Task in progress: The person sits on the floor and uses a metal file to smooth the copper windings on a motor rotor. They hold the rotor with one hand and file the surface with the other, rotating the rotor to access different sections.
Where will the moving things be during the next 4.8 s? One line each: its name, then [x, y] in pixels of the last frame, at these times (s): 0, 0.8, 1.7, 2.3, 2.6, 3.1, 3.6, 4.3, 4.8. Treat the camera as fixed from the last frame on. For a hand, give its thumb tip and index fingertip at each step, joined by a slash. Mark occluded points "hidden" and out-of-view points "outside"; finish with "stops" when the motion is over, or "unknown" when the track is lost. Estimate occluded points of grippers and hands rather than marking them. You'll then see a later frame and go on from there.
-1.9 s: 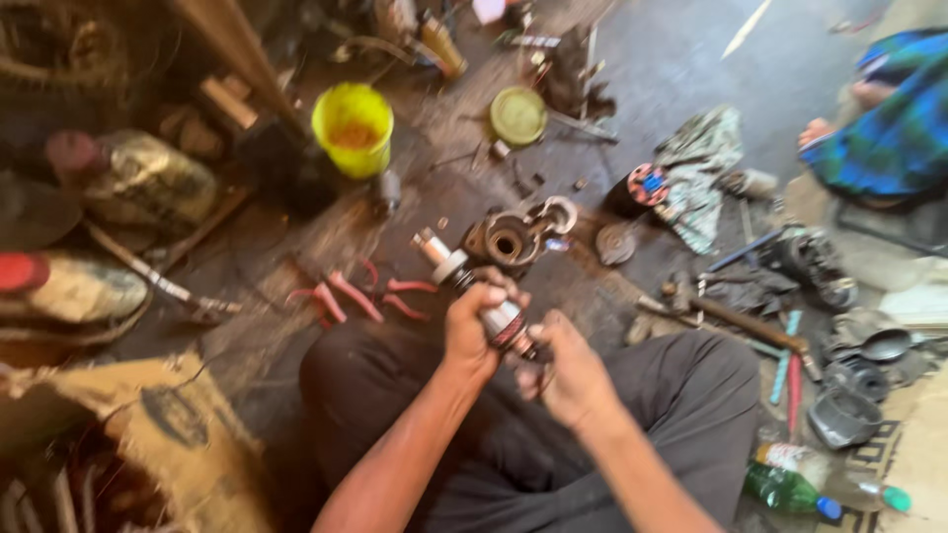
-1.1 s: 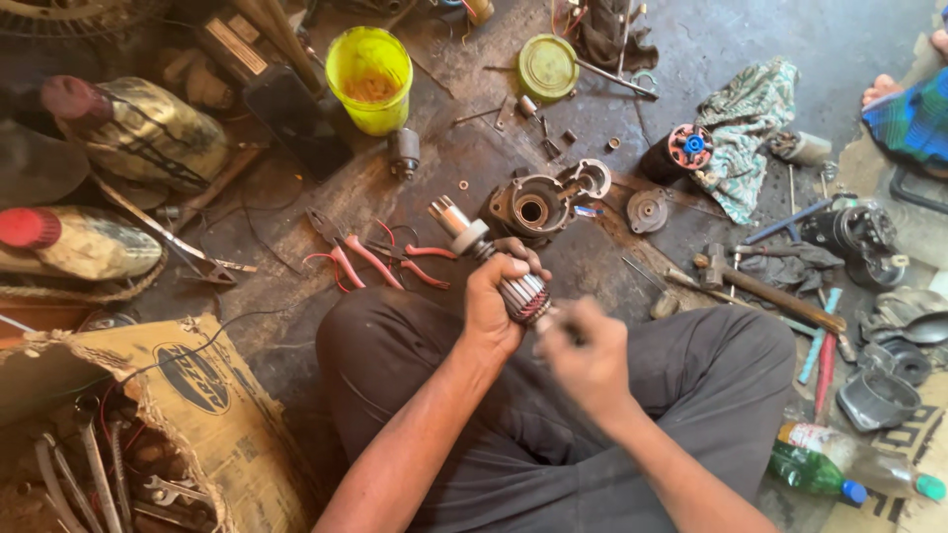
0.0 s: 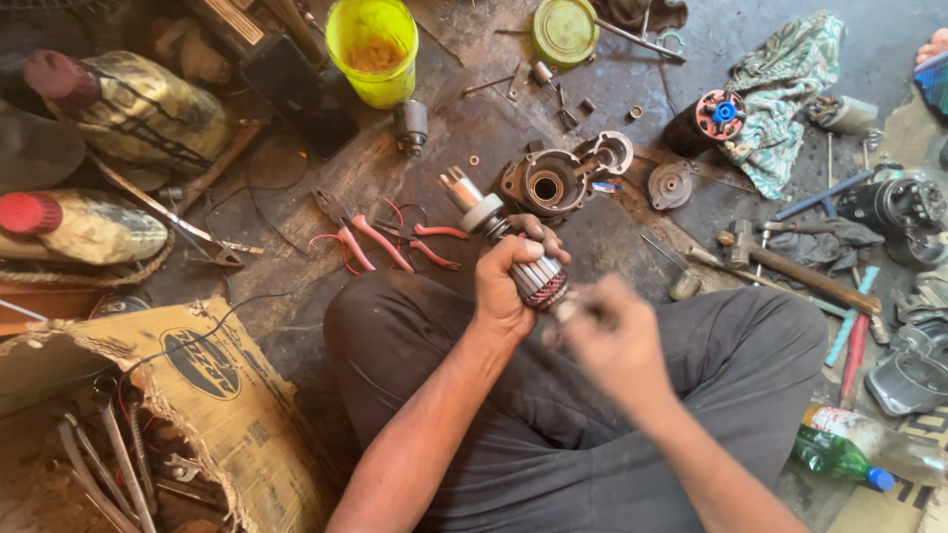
small dark abrasive strip (file): [598, 315] [587, 319] [591, 322] [559, 310] [567, 343] [573, 322] [553, 314] [570, 334] [571, 341]
right hand: [574, 313]/[584, 309] [575, 293]/[585, 289] [581, 293]/[588, 294] [557, 321]/[571, 321] [563, 319]/[578, 308] [560, 314]/[580, 294] [554, 320]/[560, 305] [549, 316]/[563, 315] [554, 325]/[566, 319]

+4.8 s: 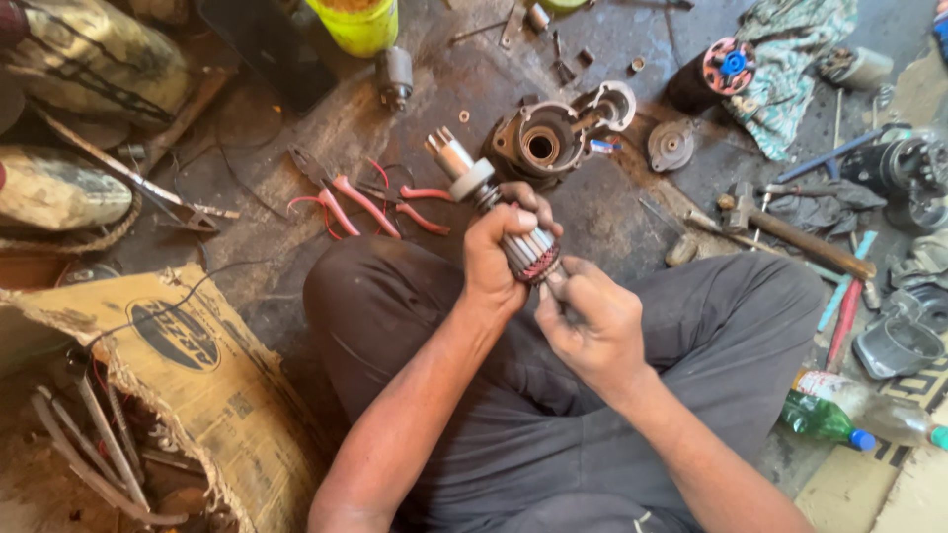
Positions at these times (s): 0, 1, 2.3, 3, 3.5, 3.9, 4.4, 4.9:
small dark abrasive strip (file): [567, 306] [572, 295] [588, 298] [582, 307] [572, 315] [578, 317] [548, 308] [554, 315]
left hand: [524, 219]/[528, 203] [518, 223]/[524, 205] [549, 205]/[529, 198] [540, 200]/[522, 198] [533, 203]/[524, 199] [526, 202]/[516, 199] [522, 210]/[512, 198] [516, 216]/[504, 201]
right hand: [550, 290]/[563, 284] [564, 263]/[572, 257] [567, 271]/[583, 276] [565, 294]/[578, 284] [554, 295]/[568, 292] [558, 298]/[576, 299] [562, 292]/[584, 297] [572, 285]/[579, 278]

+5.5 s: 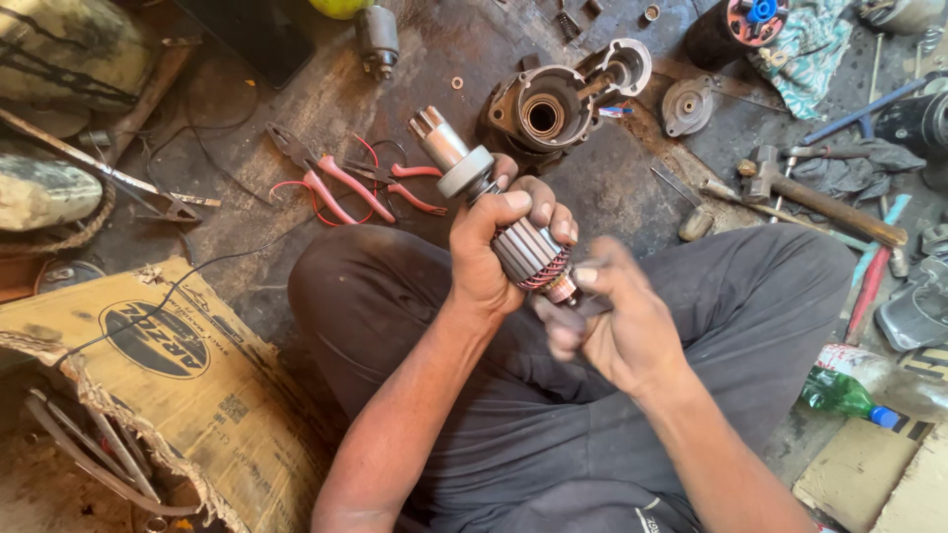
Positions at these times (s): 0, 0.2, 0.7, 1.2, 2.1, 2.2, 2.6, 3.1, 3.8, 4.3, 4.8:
metal motor rotor with copper windings: [495, 206] [486, 206] [486, 202] [492, 200] [489, 202] [490, 199] [492, 201] [488, 205] [488, 211] [513, 209] [511, 212]
small dark abrasive strip (file): [588, 303] [554, 287] [571, 304] [580, 289] [584, 286] [552, 298] [578, 293] [607, 300] [580, 299] [584, 310] [587, 316]
left hand: [518, 203]/[503, 185] [510, 197]/[496, 181] [508, 189]/[495, 180] [519, 193]/[505, 169] [512, 189]/[497, 177] [509, 189]/[497, 177] [514, 193]/[501, 177] [509, 201]/[495, 183] [505, 208]/[499, 186] [534, 184]/[531, 191] [531, 186]/[530, 200]
right hand: [582, 269]/[585, 265] [570, 290]/[573, 280] [549, 282]/[568, 282] [573, 256]/[591, 253] [571, 253]/[581, 252] [557, 275]/[567, 265] [565, 266]/[587, 265] [570, 291]/[592, 287] [563, 271]/[569, 265] [562, 293]/[578, 286] [559, 296]/[578, 301]

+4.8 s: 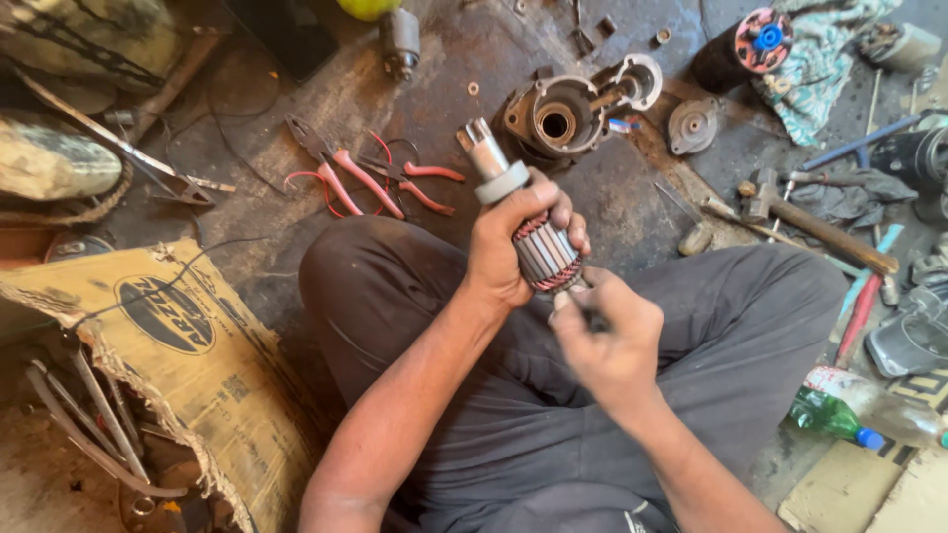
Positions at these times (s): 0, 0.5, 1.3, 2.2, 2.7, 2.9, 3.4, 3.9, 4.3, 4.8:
small dark abrasive strip (file): [591, 315] [603, 305] [591, 319] [583, 322] [587, 316] [591, 294] [595, 299] [566, 307] [591, 294] [585, 293]
left hand: [544, 187]/[542, 201] [542, 191]/[538, 201] [533, 189]/[531, 201] [528, 186]/[530, 195] [528, 183]/[527, 197] [530, 177]/[529, 189] [541, 185]/[539, 196] [525, 176]/[523, 195] stops
right hand: [565, 295]/[583, 301] [566, 283]/[595, 288] [562, 297]/[581, 282] [561, 306]/[577, 308] [558, 285]/[579, 290] [584, 263]/[590, 265] [585, 267]/[582, 256] [569, 279]/[582, 277] [585, 265]/[589, 261] [574, 264]/[581, 260]

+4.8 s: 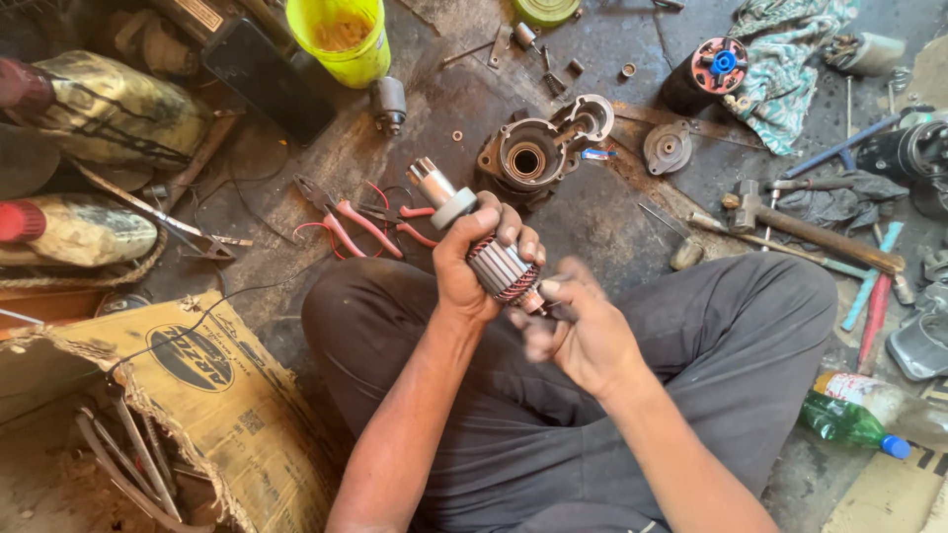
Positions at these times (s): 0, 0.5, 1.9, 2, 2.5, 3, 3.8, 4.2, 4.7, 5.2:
small dark abrasive strip (file): [560, 312] [564, 312] [549, 318] [549, 323] [551, 321] [544, 310] [530, 288] [541, 311] [540, 322] [544, 322]
left hand: [488, 214]/[489, 226] [497, 218]/[500, 223] [501, 214]/[511, 233] [502, 214]/[510, 231] [495, 211]/[505, 230] [496, 210]/[502, 229] [477, 203]/[489, 219] [484, 203]/[496, 220] [488, 210]/[498, 225] [488, 211]/[499, 228]
right hand: [546, 286]/[555, 282] [555, 280]/[561, 276] [538, 310]/[552, 297] [549, 294]/[564, 283] [545, 290]/[553, 282] [540, 293]/[552, 292] [521, 306]/[529, 294] [538, 274]/[554, 279] [535, 289]/[547, 289] [538, 296]/[547, 290]

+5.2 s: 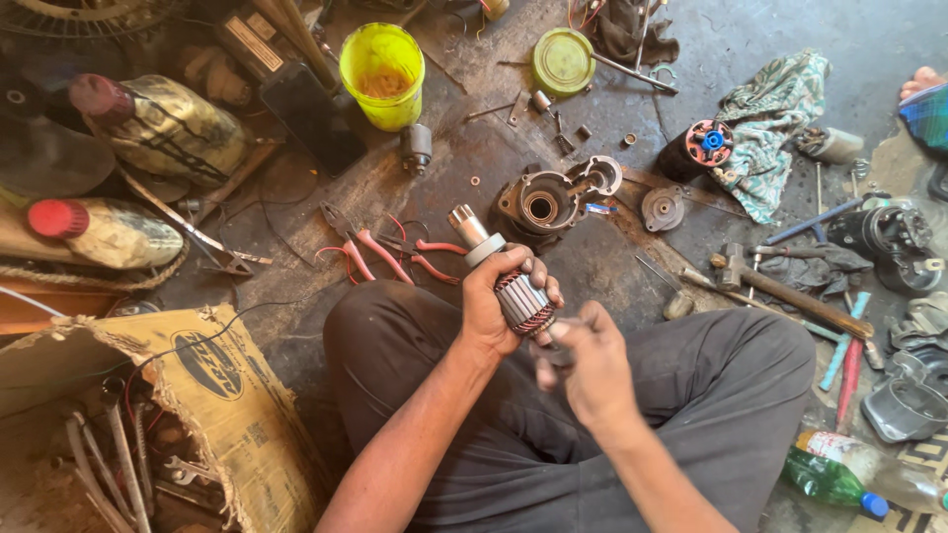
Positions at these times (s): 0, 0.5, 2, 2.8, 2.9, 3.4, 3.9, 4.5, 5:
small dark abrasive strip (file): [558, 355] [563, 353] [563, 358] [575, 348] [553, 364] [577, 354] [577, 359] [572, 364] [553, 363]
right hand: [555, 331]/[563, 326] [559, 324]/[567, 322] [545, 346]/[557, 349] [566, 325]/[571, 323] [554, 342]/[565, 343] [568, 324]/[573, 319] [568, 328]/[572, 326] [558, 343]/[570, 336] [561, 351]/[568, 347]

